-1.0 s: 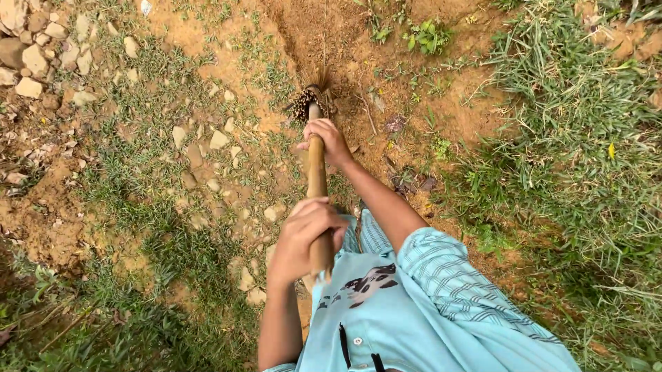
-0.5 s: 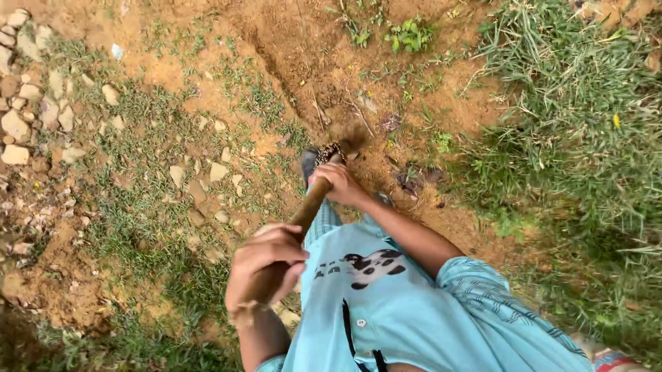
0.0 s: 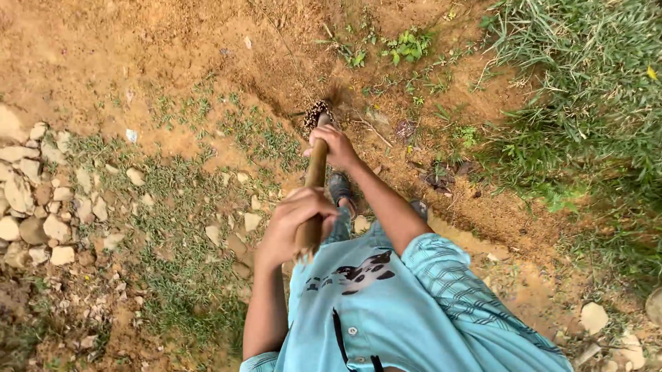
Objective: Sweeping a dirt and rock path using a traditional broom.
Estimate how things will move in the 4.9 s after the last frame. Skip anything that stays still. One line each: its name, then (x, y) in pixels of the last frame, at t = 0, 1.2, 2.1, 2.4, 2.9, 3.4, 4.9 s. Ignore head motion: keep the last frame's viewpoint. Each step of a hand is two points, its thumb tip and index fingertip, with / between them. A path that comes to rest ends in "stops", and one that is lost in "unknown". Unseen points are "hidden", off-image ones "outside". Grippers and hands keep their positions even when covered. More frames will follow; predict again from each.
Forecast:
traditional broom with wooden handle: (317, 168) (322, 164) (318, 132) (323, 157) (249, 147) (278, 172) (305, 173)
left hand: (334, 221)/(335, 213) (317, 201)/(316, 191) (328, 176)/(328, 168) (289, 189)/(287, 180) (254, 204)/(250, 202) (238, 206)/(233, 202) (252, 181)/(249, 174)
right hand: (301, 153)/(314, 144) (316, 155)/(328, 152) (305, 124)/(315, 120) (334, 159)/(338, 151) (237, 144)/(253, 134) (283, 173)/(293, 168) (312, 177)/(319, 171)

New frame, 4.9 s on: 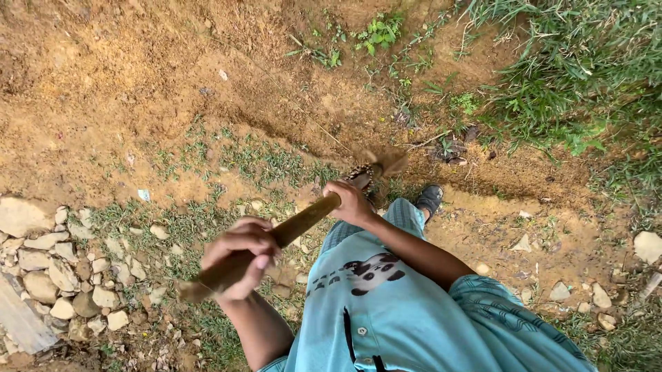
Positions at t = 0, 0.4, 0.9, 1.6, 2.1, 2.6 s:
traditional broom with wooden handle: (316, 212) (293, 200) (348, 192) (386, 210) (436, 255) (427, 234)
left hand: (268, 253)/(263, 247) (252, 281)/(248, 278) (325, 230)/(322, 225) (423, 269)/(421, 263) (506, 371)/(495, 359) (448, 291)/(437, 280)
right hand: (324, 205)/(329, 197) (290, 185)/(305, 177) (358, 180)/(361, 172) (359, 202)/(369, 191) (399, 226)/(406, 219) (411, 212)/(415, 203)

